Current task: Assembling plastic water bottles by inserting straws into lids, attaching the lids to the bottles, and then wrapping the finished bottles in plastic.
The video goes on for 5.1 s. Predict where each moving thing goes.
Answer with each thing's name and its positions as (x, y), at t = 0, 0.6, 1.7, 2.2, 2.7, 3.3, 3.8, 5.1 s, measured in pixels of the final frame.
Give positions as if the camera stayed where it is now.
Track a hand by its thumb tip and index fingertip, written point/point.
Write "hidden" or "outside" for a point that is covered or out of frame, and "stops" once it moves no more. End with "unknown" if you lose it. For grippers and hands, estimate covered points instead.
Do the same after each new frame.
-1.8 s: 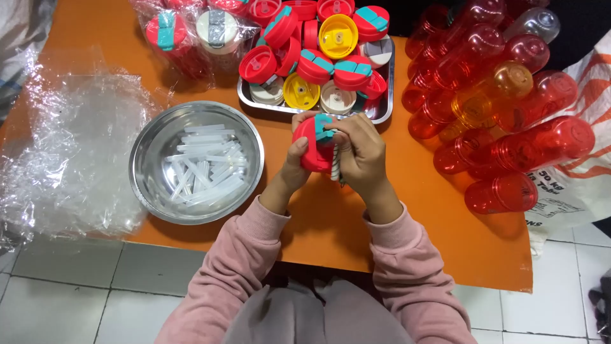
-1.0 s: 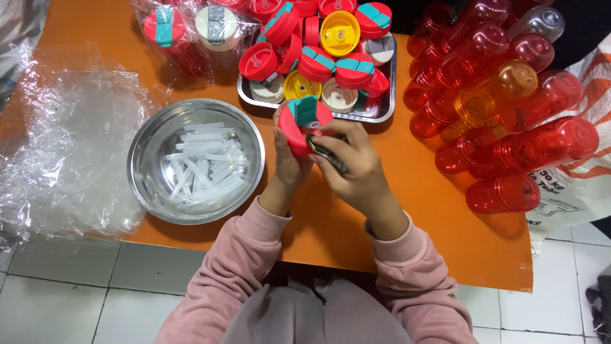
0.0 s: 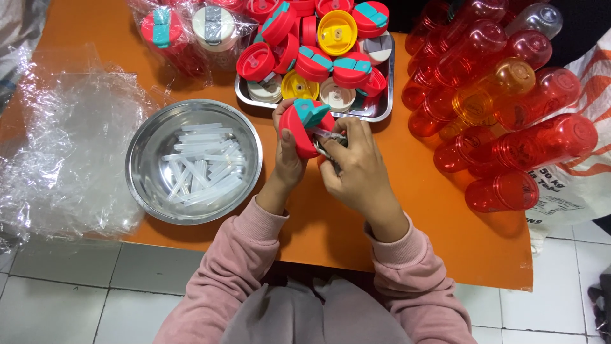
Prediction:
red lid with teal flip cap: (305, 128) (305, 128) (309, 131) (314, 132) (318, 139) (312, 134) (307, 132) (337, 147)
green and white patterned cloth: (331, 142) (331, 172) (342, 140) (361, 142) (352, 132) (363, 152) (395, 164) hidden
left hand: (283, 133)/(292, 100) (285, 141)/(290, 105) (289, 133)/(297, 104) (283, 122)/(304, 104) (292, 130)/(314, 112) (282, 124)/(304, 106) (275, 118)/(307, 100) (299, 157)/(318, 113)
right hand: (329, 158)/(320, 146) (319, 154)/(316, 145) (341, 158)/(326, 151) (363, 137)/(342, 125) (348, 135)/(328, 128) (362, 142)/(344, 136) (390, 155)/(383, 146) (341, 143)/(338, 126)

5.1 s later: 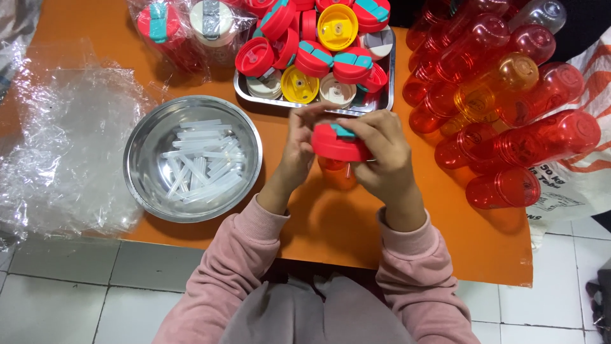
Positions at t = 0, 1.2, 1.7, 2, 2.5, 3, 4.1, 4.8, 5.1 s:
red lid with teal flip cap: (340, 142) (331, 153) (313, 118) (311, 111) (314, 112) (323, 117) (327, 132) (323, 135) (324, 136)
green and white patterned cloth: hidden (382, 163) (382, 163) (373, 173) (390, 160) (406, 165) (353, 115) (348, 132) (340, 127)
left hand: (302, 153)/(321, 108) (317, 178)/(334, 121) (278, 105)/(308, 102) (276, 107)/(306, 99) (283, 105)/(307, 97) (292, 108)/(317, 103) (288, 127)/(338, 119) (294, 122)/(327, 111) (294, 121)/(332, 114)
right hand: (343, 139)/(341, 121) (324, 157)/(333, 139) (385, 127)/(380, 112) (362, 178)/(367, 154) (388, 152)/(389, 148) (406, 134)/(412, 143) (356, 130)/(341, 122) (355, 150)/(343, 148) (348, 134)/(343, 125)

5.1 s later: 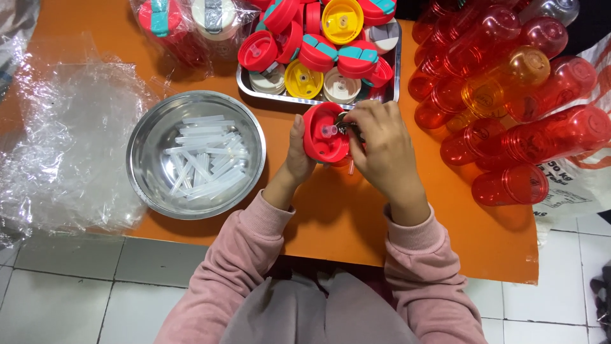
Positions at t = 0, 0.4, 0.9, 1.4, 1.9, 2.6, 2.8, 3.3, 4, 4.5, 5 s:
red lid with teal flip cap: (327, 132) (325, 133) (323, 133) (317, 130) (317, 127) (338, 116) (328, 124) (320, 123) (339, 132) (343, 144) (341, 151)
green and white patterned cloth: (347, 125) (337, 132) (328, 150) (327, 150) (322, 150) (359, 151) (345, 148) (315, 142) (346, 149) (385, 139) (363, 132)
left hand: (297, 117)/(335, 109) (301, 118)/(327, 104) (293, 118)/(322, 101) (285, 123)/(320, 99) (284, 124)/(314, 94) (321, 144)/(316, 85) (288, 112)/(338, 91) (292, 132)/(311, 94) (312, 123)/(337, 106) (316, 122)/(353, 130) (309, 122)/(359, 142)
right hand: (352, 129)/(347, 120) (343, 142)/(339, 138) (337, 156)/(335, 158) (332, 166)/(324, 157) (322, 154)/(320, 153) (329, 147)/(330, 139) (325, 151)/(325, 149) (315, 154)/(305, 154) (336, 152)/(324, 130) (370, 143)/(355, 138) (357, 141)/(342, 139)

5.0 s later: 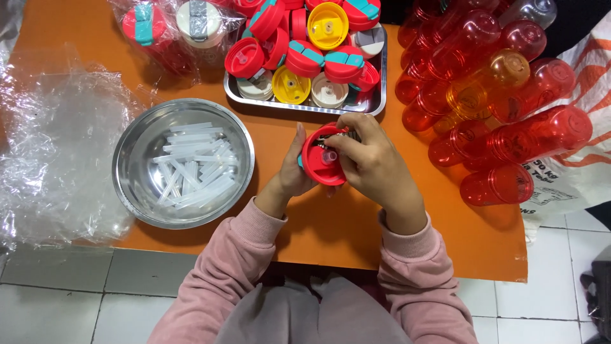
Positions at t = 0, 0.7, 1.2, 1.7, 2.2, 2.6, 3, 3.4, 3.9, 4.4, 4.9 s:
red lid with teal flip cap: (328, 155) (328, 158) (320, 150) (315, 149) (311, 144) stops
green and white patterned cloth: (336, 139) (344, 138) (345, 139) (336, 146) (326, 158) stops
left hand: (296, 127)/(346, 145) (302, 126)/(343, 132) (291, 123)/(331, 121) (285, 127)/(326, 120) (283, 120)/(317, 113) (285, 122)/(317, 113) (285, 123)/(320, 114) (280, 122)/(312, 111) (279, 121)/(309, 108) (281, 126)/(318, 110) (281, 126)/(316, 110)
right hand: (344, 144)/(328, 143) (336, 148)/(328, 148) (350, 152)/(340, 146) (336, 166)/(329, 156) (348, 166)/(331, 166) (335, 179)/(321, 170) (328, 165)/(320, 167) (330, 155)/(324, 152) (332, 166)/(322, 158) (329, 154)/(326, 150) (327, 149)/(328, 152)

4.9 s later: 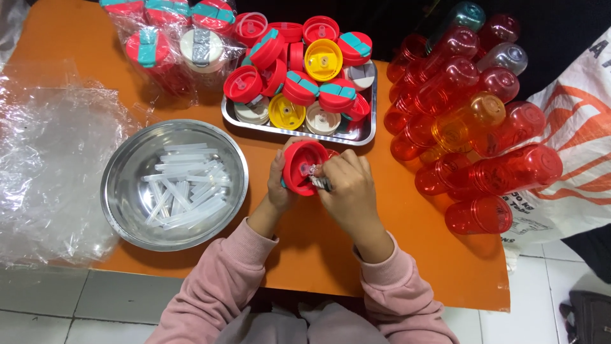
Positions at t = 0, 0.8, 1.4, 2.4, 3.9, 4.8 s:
red lid with teal flip cap: (305, 167) (309, 172) (290, 158) stops
green and white patterned cloth: (321, 182) (327, 189) (381, 180) (347, 217) stops
translucent plastic straw: (331, 198) (331, 198) (331, 198) (332, 193) (329, 149) (311, 162)
left hand: (276, 151)/(310, 137) (285, 169)/(313, 142) (262, 150)/(284, 126) (261, 143)/(281, 123) (259, 144)/(282, 123) (267, 152)/(288, 125)
right hand: (319, 175)/(320, 178) (323, 191)/(324, 186) (385, 163)/(385, 151) (338, 189)/(340, 187) (343, 156)/(332, 146) (320, 164)/(319, 160)

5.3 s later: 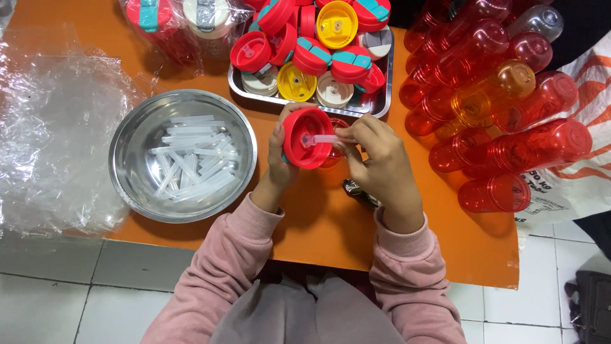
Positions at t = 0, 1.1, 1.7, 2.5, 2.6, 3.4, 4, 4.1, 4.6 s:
red lid with teal flip cap: (307, 139) (306, 139) (308, 143) (305, 122) (316, 127) (360, 133) (409, 126) (392, 130) (337, 134)
translucent plastic straw: (326, 140) (322, 143) (324, 148) (310, 106) (328, 119) (343, 118) (352, 126) (353, 127) hidden
left hand: (281, 127)/(311, 105) (286, 135)/(307, 105) (289, 146)/(309, 110) (260, 111)/(323, 100) (269, 108)/(321, 107) (327, 147)/(320, 99) (347, 165)/(328, 119) (346, 167)/(332, 120) (344, 164)/(338, 119)
right hand: (335, 139)/(338, 140) (332, 144)/(333, 145) (335, 147)/(339, 155) (317, 173)/(346, 92) (309, 183)/(342, 92) (356, 173)/(367, 94) (382, 158)/(410, 96) (371, 160)/(394, 93) (333, 161)/(334, 108)

